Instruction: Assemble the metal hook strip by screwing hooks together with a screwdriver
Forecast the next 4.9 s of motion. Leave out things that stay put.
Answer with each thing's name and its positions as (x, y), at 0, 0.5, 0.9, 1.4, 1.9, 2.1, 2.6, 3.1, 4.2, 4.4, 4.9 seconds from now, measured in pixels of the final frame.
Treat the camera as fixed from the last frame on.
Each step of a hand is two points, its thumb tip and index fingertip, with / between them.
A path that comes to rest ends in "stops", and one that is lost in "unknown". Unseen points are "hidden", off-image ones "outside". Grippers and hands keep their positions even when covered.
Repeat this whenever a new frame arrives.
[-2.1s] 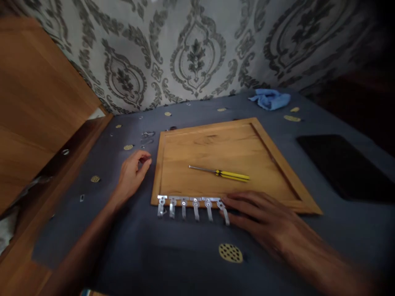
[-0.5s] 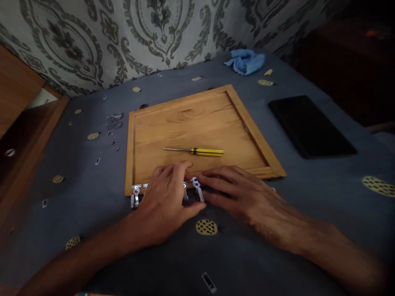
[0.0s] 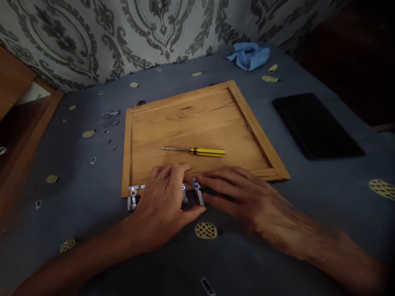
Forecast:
small metal screw: hidden hidden hidden hidden hidden hidden hidden hidden (109, 144) (133, 152) (188, 176)
left hand: (195, 201)/(192, 171) (195, 200)/(194, 171) (195, 200)/(193, 172) (198, 202)/(193, 170) (128, 161)/(131, 156) (100, 151)/(100, 148) (95, 152)/(98, 149) (107, 144)/(112, 142) (107, 144)/(109, 141) (129, 153)/(131, 148) (183, 176)/(190, 170)
right hand: (211, 205)/(196, 198) (213, 205)/(197, 197) (211, 198)/(195, 200) (211, 200)/(194, 198) (221, 201)/(199, 195) (219, 201)/(197, 196) (220, 201)/(199, 195) (215, 197)/(197, 193) (211, 212)/(192, 198) (212, 214)/(192, 199) (210, 207)/(195, 200)

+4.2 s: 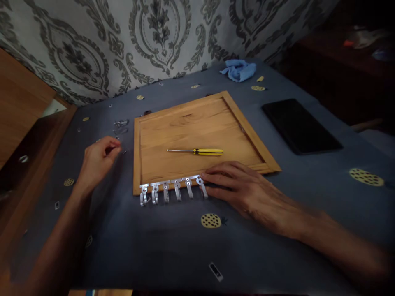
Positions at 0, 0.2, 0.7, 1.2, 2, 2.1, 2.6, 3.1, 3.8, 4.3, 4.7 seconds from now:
yellow and black screwdriver: (197, 151) (197, 151) (197, 151) (197, 151) (197, 151) (197, 151) (197, 151) (197, 151) (197, 151) (199, 151) (257, 129)
small metal screw: (122, 149) (144, 155) (193, 172) (199, 175) stops
left hand: (120, 149)/(121, 146) (141, 155)/(142, 151) (189, 172)/(194, 167) (198, 174)/(204, 167) (198, 175)/(205, 167) (200, 173)/(205, 165) (199, 196)/(198, 168) (203, 197)/(196, 167) (203, 196)/(195, 175) (203, 196)/(194, 178) (204, 195)/(196, 174)
right hand: (215, 202)/(198, 193) (216, 204)/(198, 193) (213, 198)/(200, 195) (212, 200)/(200, 196) (212, 200)/(199, 197) (212, 199)/(199, 197) (210, 200)/(197, 193) (211, 199)/(196, 192) (219, 188)/(199, 191) (216, 154)/(210, 154) (276, 108)/(270, 118)

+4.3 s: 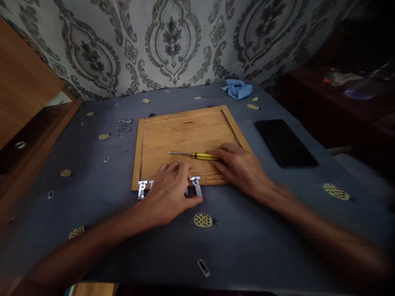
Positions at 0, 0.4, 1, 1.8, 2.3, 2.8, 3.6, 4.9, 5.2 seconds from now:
yellow and black screwdriver: (196, 155) (249, 138) (221, 171) (212, 166) (201, 163) (198, 165) (202, 166) (202, 168) (200, 169)
right hand: (212, 159)/(207, 158) (265, 121)/(260, 129) (234, 161)/(229, 160) (215, 162)/(212, 149) (193, 159)/(205, 150) (191, 162)/(203, 156) (199, 162)/(200, 150) (200, 165)/(203, 152) (193, 171)/(203, 164)

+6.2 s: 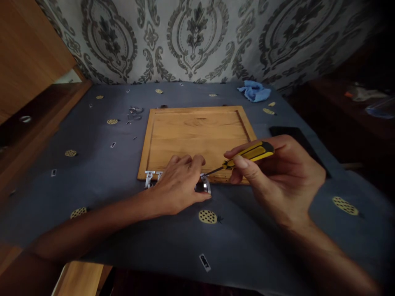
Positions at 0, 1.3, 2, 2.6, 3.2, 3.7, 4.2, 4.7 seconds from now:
yellow and black screwdriver: (235, 161) (240, 156) (228, 158) (218, 155) (232, 157) (226, 157) (226, 159) (234, 160)
right hand: (229, 156)/(248, 156) (235, 150)/(264, 149) (230, 156)/(230, 136) (214, 154)/(219, 142) (224, 148)/(254, 146) (227, 151)/(227, 134) (225, 157)/(224, 145) (225, 154)/(253, 150)

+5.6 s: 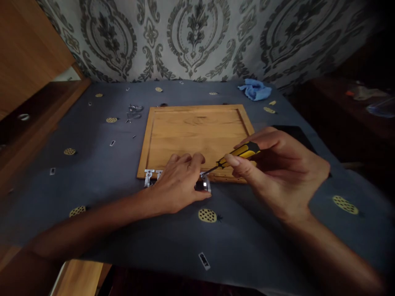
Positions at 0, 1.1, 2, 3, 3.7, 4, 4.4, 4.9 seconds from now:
yellow and black screwdriver: (228, 160) (227, 160) (229, 160) (229, 161) (238, 164) (236, 165) (231, 164) (230, 169)
right hand: (216, 160)/(242, 158) (222, 162)/(227, 147) (223, 158)/(244, 154) (218, 159)/(230, 154) (229, 158)/(246, 165) (223, 161)/(245, 166) (218, 163)/(240, 167) (215, 171)/(228, 171)

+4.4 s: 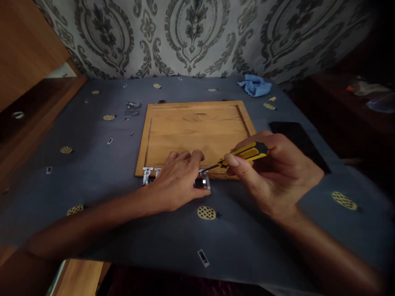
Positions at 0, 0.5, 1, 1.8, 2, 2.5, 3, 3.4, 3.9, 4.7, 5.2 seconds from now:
right hand: (217, 160)/(239, 163) (214, 168)/(227, 168) (220, 160)/(231, 157) (219, 168)/(219, 160) (221, 165)/(222, 166) (214, 155)/(233, 162) (216, 155)/(235, 162) (211, 162)/(227, 160) (214, 165)/(224, 164) (219, 155)/(233, 165) (215, 158)/(220, 153)

